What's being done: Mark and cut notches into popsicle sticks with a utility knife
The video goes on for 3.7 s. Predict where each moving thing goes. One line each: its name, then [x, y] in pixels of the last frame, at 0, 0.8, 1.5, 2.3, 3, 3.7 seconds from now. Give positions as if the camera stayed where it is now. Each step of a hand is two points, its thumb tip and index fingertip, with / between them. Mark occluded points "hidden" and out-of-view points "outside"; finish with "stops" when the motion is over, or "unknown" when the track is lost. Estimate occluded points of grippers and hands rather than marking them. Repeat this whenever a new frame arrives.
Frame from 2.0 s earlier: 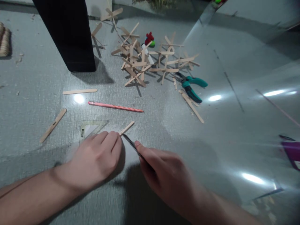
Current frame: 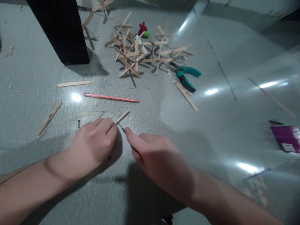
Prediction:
yellow and black utility knife: [125, 132] [125, 132] [124, 131] [143, 130] [156, 134] [158, 138]
wooden popsicle stick: [120, 119] [121, 120] [120, 119] [119, 121] [134, 127] [139, 135]
left hand: [112, 135]/[110, 142] [113, 135]/[111, 142] [113, 133]/[111, 141] [109, 130]/[107, 139] [121, 131]/[125, 134] [124, 151]/[123, 155]
right hand: [138, 143]/[124, 133] [137, 143]/[124, 133] [134, 140]/[125, 135] [142, 134]/[134, 122] [144, 128]/[147, 126] [147, 137]/[149, 128]

